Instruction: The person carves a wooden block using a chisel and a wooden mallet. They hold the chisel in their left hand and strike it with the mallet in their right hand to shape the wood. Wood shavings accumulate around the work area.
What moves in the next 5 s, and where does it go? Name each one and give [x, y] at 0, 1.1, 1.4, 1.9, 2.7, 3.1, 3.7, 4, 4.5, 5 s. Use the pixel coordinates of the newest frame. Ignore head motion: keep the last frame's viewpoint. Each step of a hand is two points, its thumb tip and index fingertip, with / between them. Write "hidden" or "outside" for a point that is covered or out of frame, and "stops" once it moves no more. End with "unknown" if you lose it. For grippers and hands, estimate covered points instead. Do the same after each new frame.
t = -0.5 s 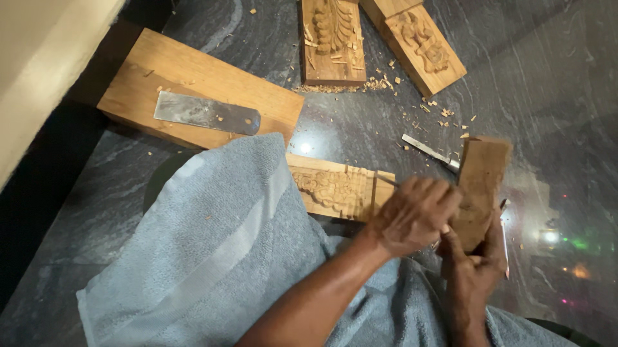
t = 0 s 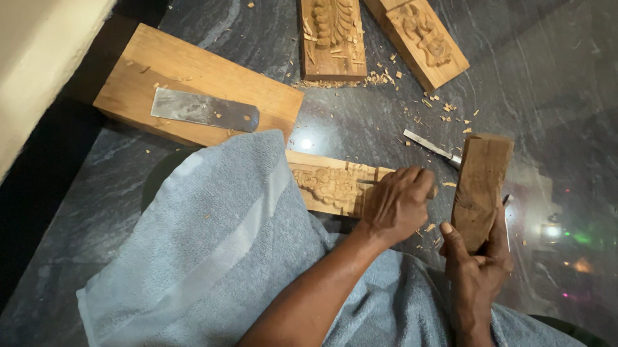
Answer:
wooden block mallet: [480, 193] [483, 195] [484, 195] [452, 193] [482, 192] [472, 193] [461, 193] [478, 191] [467, 191] [453, 191]
left hand: [421, 192]/[426, 190] [412, 187]/[418, 183] [418, 186]/[420, 184] [413, 181]/[415, 183] [417, 185]/[418, 183] [414, 188]/[418, 183] [416, 187]/[423, 185] [415, 188]/[423, 184] [417, 184]/[421, 179] [417, 179]/[416, 177]
right hand: [445, 227]/[494, 199] [447, 228]/[485, 208] [448, 228]/[492, 205] [435, 227]/[484, 198] [447, 224]/[495, 198] [440, 227]/[490, 198] [434, 227]/[473, 200] [439, 225]/[462, 207] [437, 225]/[470, 202] [431, 226]/[483, 192]

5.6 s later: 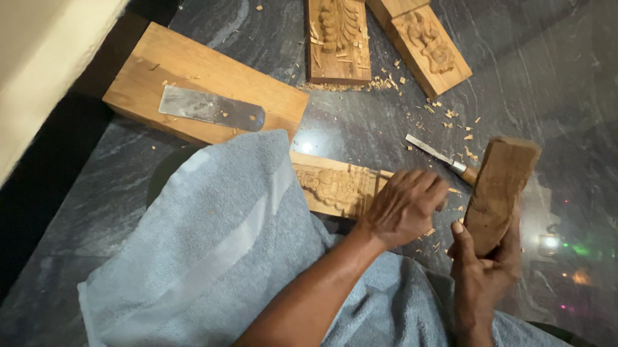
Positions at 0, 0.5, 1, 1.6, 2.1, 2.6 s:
wooden block mallet: [498, 196] [483, 196] [471, 194] [497, 196] [485, 197] [484, 197]
narrow dark carving chisel: [409, 188] [397, 187] [398, 184] [416, 195] [398, 187] [397, 182]
left hand: [433, 191]/[433, 199] [422, 193]/[423, 191] [417, 192]/[424, 184] [443, 198]/[444, 202] [417, 192]/[425, 194] [420, 182]/[424, 183]
right hand: [457, 225]/[500, 202] [447, 227]/[492, 202] [441, 225]/[479, 205] [459, 226]/[493, 207] [452, 226]/[490, 206] [449, 227]/[483, 208]

